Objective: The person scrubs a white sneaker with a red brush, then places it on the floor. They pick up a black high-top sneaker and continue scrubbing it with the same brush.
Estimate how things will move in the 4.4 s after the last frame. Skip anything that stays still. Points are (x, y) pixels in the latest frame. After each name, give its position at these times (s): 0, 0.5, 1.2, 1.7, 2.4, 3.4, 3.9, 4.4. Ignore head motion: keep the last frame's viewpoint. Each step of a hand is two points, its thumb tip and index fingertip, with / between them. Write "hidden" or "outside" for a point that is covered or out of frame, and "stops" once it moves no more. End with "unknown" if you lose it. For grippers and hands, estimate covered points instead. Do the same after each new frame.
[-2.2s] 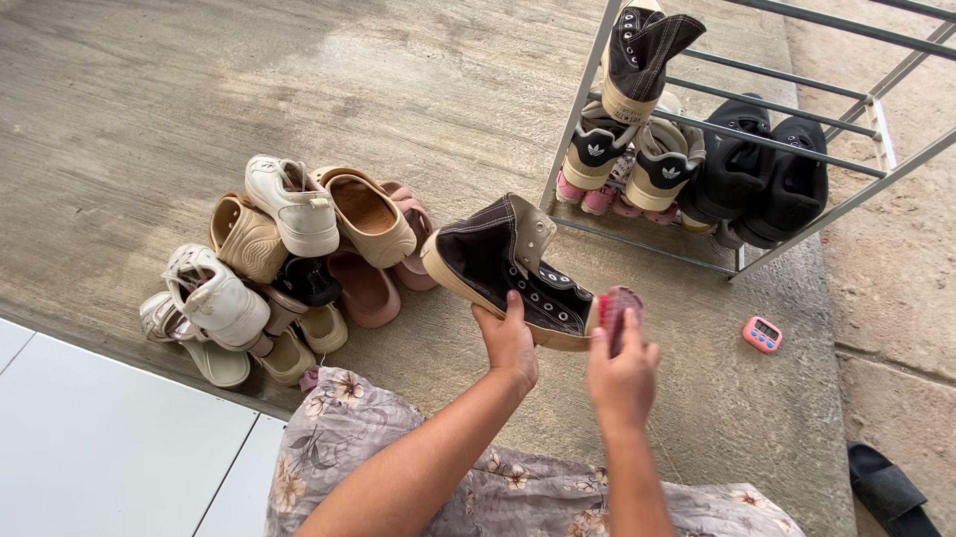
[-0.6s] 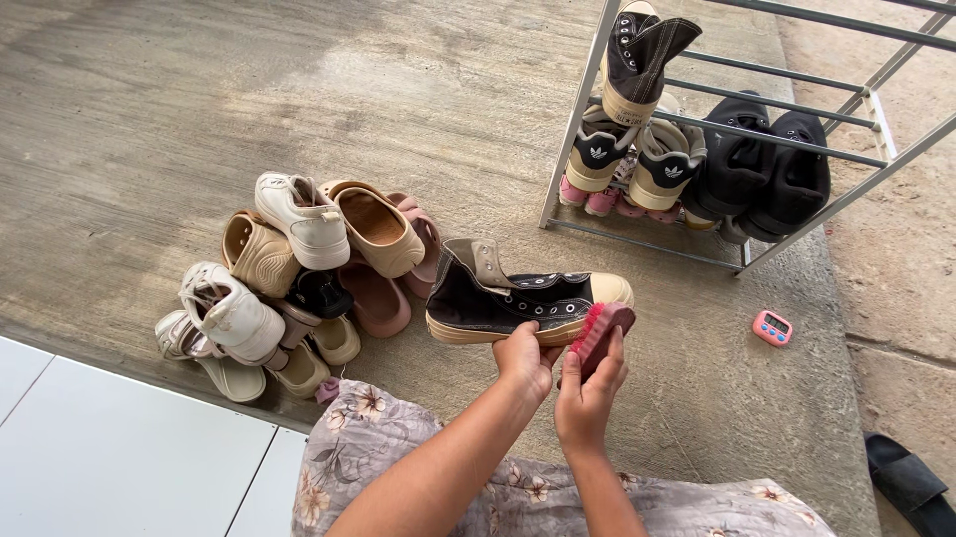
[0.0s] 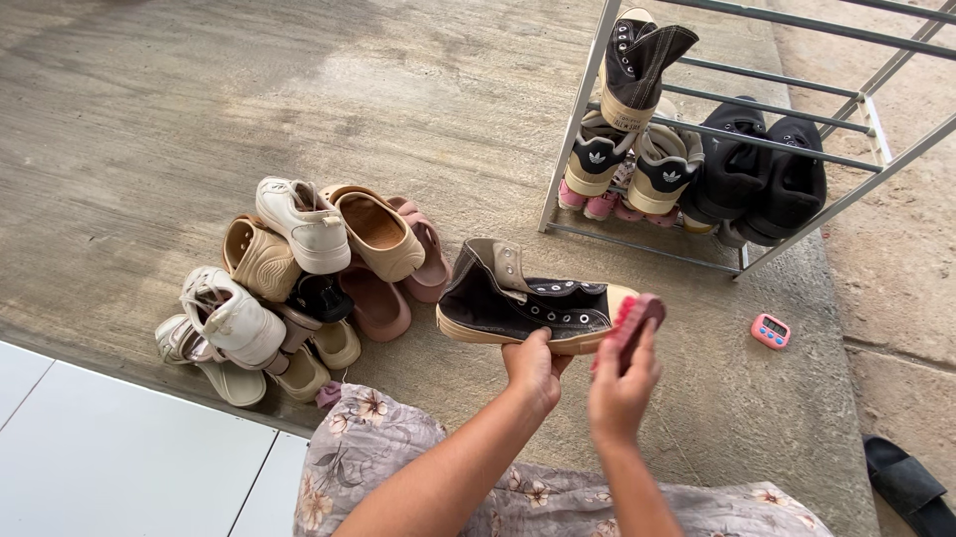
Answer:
black high-top sneaker: (532, 306) (533, 305) (556, 305) (563, 301) (577, 313) (579, 328) (591, 324) (624, 376)
red scrub brush: (632, 331) (639, 334) (696, 330) (683, 352) (638, 349) (633, 352) (642, 340) (698, 339)
left hand: (545, 327)/(538, 325) (546, 325)/(537, 317) (560, 328)/(551, 323) (551, 319)/(536, 302) (555, 305)/(564, 297) (560, 317)/(562, 298) (569, 309)/(572, 292) (607, 355)/(615, 337)
right hand: (611, 344)/(647, 317) (639, 332)/(657, 308) (707, 326)/(706, 307) (693, 348)/(675, 332) (650, 344)/(638, 320) (644, 351)/(641, 324) (652, 338)/(644, 313) (706, 338)/(704, 318)

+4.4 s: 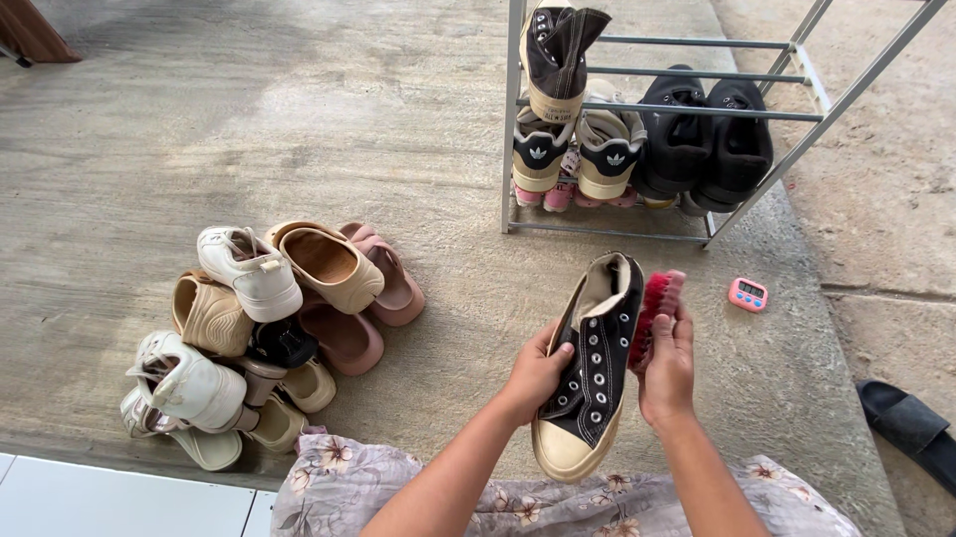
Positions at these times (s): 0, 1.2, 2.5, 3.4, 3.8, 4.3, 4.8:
black high-top sneaker: (592, 364) (573, 341) (553, 325) (591, 369) (568, 350) (573, 358) (576, 351)
red scrub brush: (656, 316) (627, 330) (606, 339) (690, 308) (662, 314) (641, 315) (653, 311)
left hand: (571, 346)/(578, 326) (555, 328)/(556, 304) (532, 312)/(533, 288) (575, 348)/(584, 317) (552, 333)/(563, 301) (533, 341)/(563, 299) (545, 340)/(554, 320)
right hand: (662, 315)/(660, 293) (637, 328)/(621, 309) (614, 335)/(597, 312) (693, 317)/(702, 285) (665, 324)/(674, 293) (634, 343)/(636, 297) (640, 332)/(659, 297)

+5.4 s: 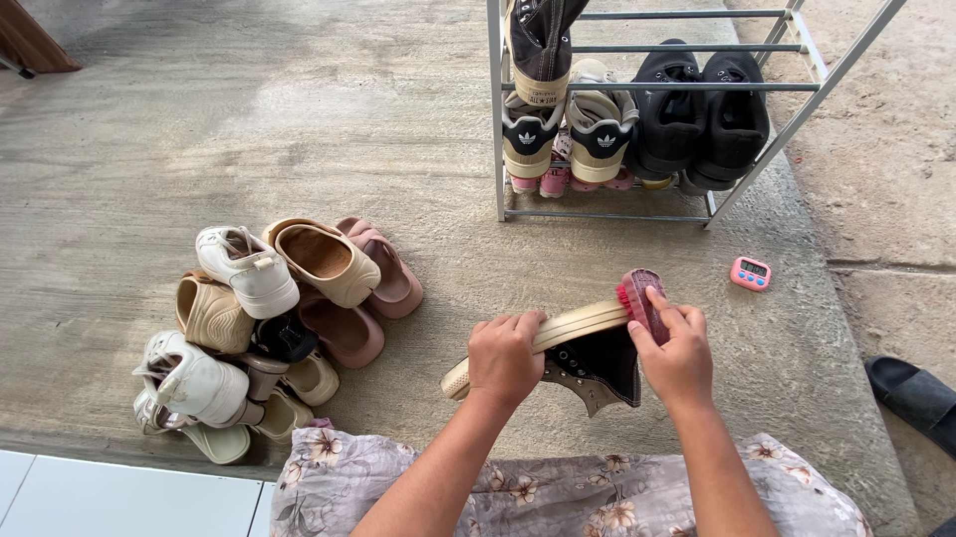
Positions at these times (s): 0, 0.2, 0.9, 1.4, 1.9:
red scrub brush: (645, 304) (588, 324) (574, 332) (622, 310) (632, 302)
left hand: (533, 336)/(541, 319) (532, 334)/(539, 316) (533, 333)/(536, 314) (531, 340)/(533, 309) (549, 355)/(548, 325)
right hand: (632, 322)/(650, 288) (579, 353)/(588, 313) (569, 360)/(573, 314) (607, 334)/(629, 297) (602, 323)/(641, 288)

